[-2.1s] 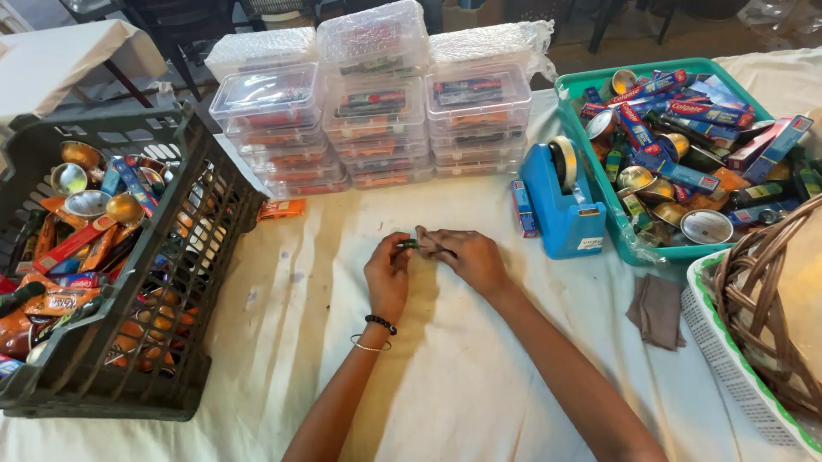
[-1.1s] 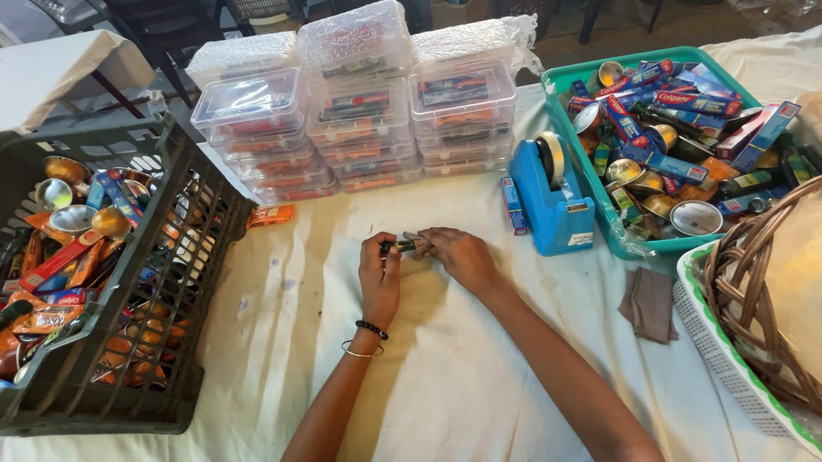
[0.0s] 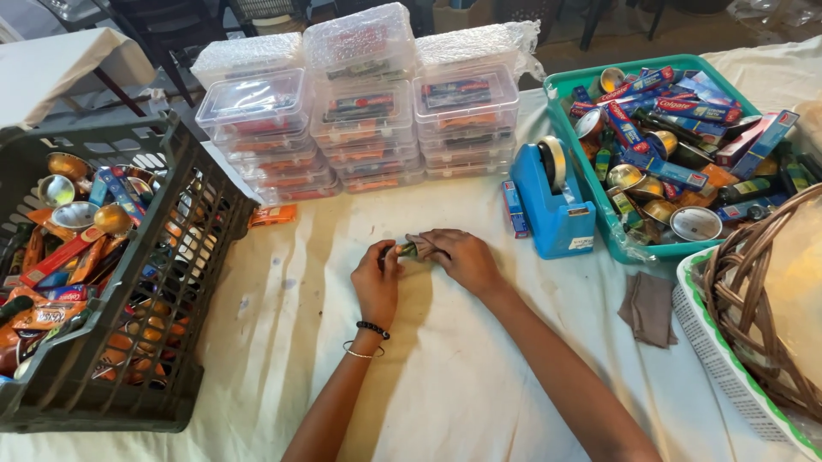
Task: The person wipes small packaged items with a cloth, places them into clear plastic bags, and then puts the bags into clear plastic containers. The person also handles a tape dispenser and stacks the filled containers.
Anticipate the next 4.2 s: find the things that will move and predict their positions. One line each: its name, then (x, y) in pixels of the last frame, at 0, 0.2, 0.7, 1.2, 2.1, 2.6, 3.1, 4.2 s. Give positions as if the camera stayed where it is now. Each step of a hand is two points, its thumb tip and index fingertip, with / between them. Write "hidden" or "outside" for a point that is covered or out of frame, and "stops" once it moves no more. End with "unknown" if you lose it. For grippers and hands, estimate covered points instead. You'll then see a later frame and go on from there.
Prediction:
brown wiping cloth: (423, 246) (427, 257) (433, 251) (433, 252) (430, 261) stops
left hand: (396, 247)/(394, 245) (394, 245)/(396, 267) (402, 249)/(404, 242) (405, 252)/(400, 241) (419, 257)/(412, 248) (420, 257)/(413, 251) (421, 257)/(413, 250) (403, 249)/(400, 259)
right hand: (430, 257)/(423, 234) (430, 268)/(425, 245) (431, 258)/(433, 245) (431, 249)/(441, 250) (422, 261)/(438, 258) stops

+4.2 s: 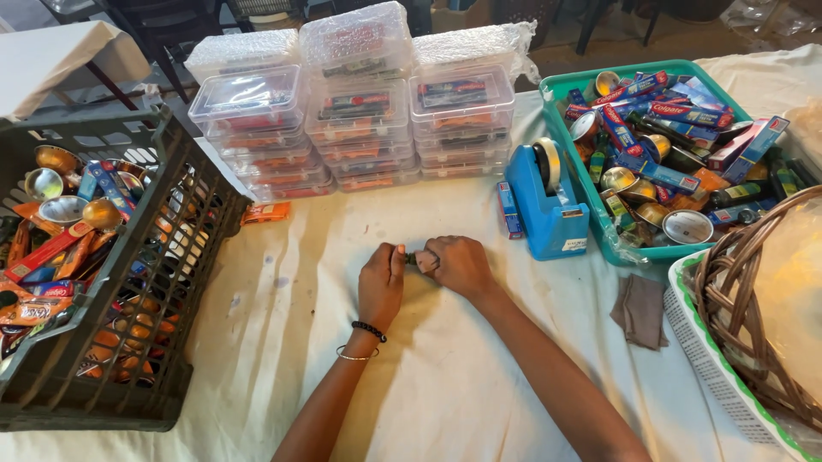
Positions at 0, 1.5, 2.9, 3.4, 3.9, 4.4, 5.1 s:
left hand: (400, 247)/(397, 257) (409, 254)/(410, 240) (414, 254)/(410, 243) (408, 249)/(404, 262) (409, 248)/(409, 245) (420, 257)/(417, 241) (414, 251)/(406, 274)

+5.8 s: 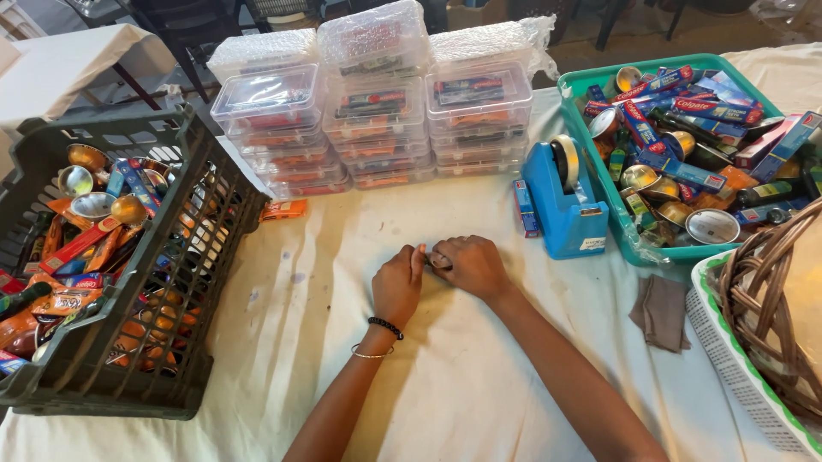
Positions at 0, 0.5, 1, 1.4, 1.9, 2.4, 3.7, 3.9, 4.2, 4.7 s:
small dark green bottle: (426, 257) (429, 255) (429, 256) (431, 256) (432, 252) (424, 254) (447, 266) (453, 265) (425, 259) (440, 267)
brown wiping cloth: (439, 261) (442, 256) (442, 258) (442, 257) (445, 255) (444, 261) (499, 290) (493, 232) (445, 253) (469, 272)
left hand: (422, 249)/(416, 263) (425, 248)/(421, 248) (427, 248)/(425, 248) (428, 249)/(427, 251) (422, 248)/(421, 242) (405, 251)/(410, 241) (418, 252)/(426, 239) (418, 260)/(429, 242) (421, 260)/(426, 241) (421, 259)/(419, 243)
right hand: (435, 260)/(444, 257) (433, 262)/(444, 253) (435, 256)/(444, 253) (434, 258)/(444, 252) (437, 262)/(447, 249) (456, 275)/(446, 256) (528, 286)/(524, 292) (514, 229)/(497, 218) (435, 280)/(429, 256) (491, 308)/(473, 285)

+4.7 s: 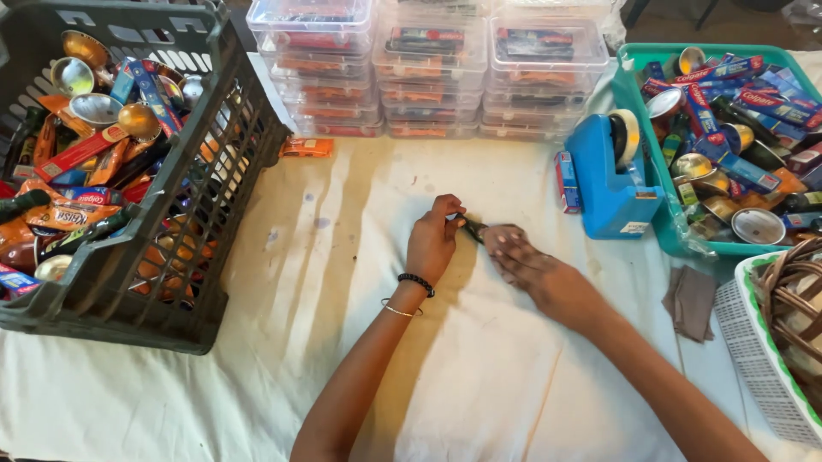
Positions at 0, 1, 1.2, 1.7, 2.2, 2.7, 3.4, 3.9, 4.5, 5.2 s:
small dark green bottle: (477, 231) (460, 220) (466, 223) (471, 202) (542, 171) (552, 183) stops
brown wiping cloth: (503, 240) (476, 223) (483, 225) (507, 243) (495, 262) (494, 266) (483, 255) (503, 244) (557, 221) (490, 262)
small orange packet: (307, 148) (307, 148) (307, 148) (307, 148) (307, 148) (307, 148) (312, 147) (490, 230) (509, 254) (482, 257)
left hand: (454, 221)/(455, 203) (458, 231)/(458, 199) (466, 231)/(460, 205) (448, 219)/(442, 206) (536, 204)/(521, 191) (549, 210)/(544, 204) (344, 162)/(313, 143) (476, 272)/(484, 241) (482, 297)/(493, 265) (469, 293)/(475, 273)
right hand: (521, 279)/(506, 254) (485, 237)/(478, 223) (498, 240)/(488, 224) (520, 248)/(511, 237) (489, 281)/(484, 276) (495, 282)/(484, 275) (498, 272)/(486, 264) (513, 256)/(509, 245) (576, 222)/(564, 211) (495, 282)/(483, 258)

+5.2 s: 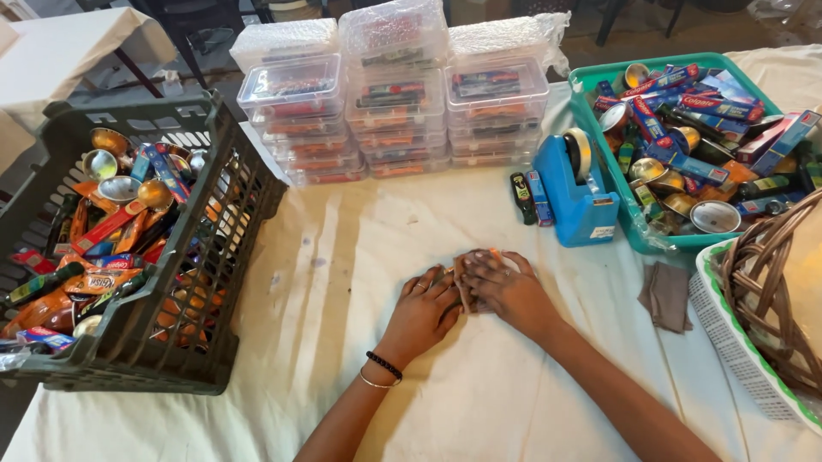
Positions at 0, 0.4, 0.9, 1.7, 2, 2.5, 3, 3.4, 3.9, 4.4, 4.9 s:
brown wiping cloth: (471, 278) (487, 275) (485, 277) (506, 257) (510, 257) (490, 260) (482, 255) (480, 254) (489, 251) (499, 249) (492, 250)
small orange packet: (452, 275) (459, 276) (460, 282) (474, 279) (471, 278) (458, 286) (454, 284) (453, 282) (463, 280) stops
right hand: (478, 297)/(465, 276) (500, 282)/(484, 272) (501, 281)/(485, 270) (503, 273)/(492, 265) (515, 259)/(504, 249) (496, 282)/(482, 273) (476, 289)/(473, 274) (468, 298)/(462, 264) (479, 293)/(475, 258) (486, 286)/(485, 250) (485, 294)/(484, 256)

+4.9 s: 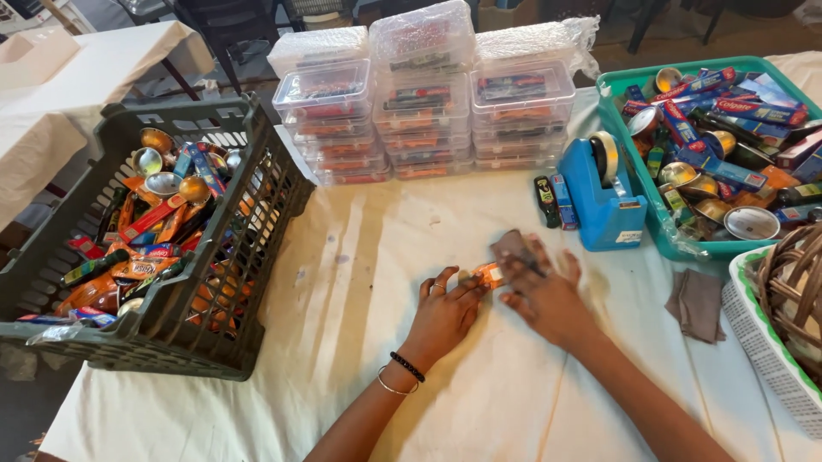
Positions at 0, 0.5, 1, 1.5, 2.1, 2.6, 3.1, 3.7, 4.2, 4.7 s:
brown wiping cloth: (512, 250) (494, 264) (492, 263) (497, 261) (523, 245) (521, 245) (506, 254) (495, 257) (516, 242) (523, 240)
small orange packet: (485, 276) (472, 283) (470, 282) (475, 281) (493, 275) (493, 275) (483, 278) (478, 280) (491, 275) (495, 276)
right hand: (505, 294)/(505, 257) (490, 308)/(485, 270) (485, 312)/(481, 275) (490, 307)/(488, 271) (513, 283)/(515, 249) (507, 288)/(513, 253) (496, 301)/(500, 262) (484, 306)/(485, 270) (505, 289)/(503, 255) (511, 285)/(514, 250)

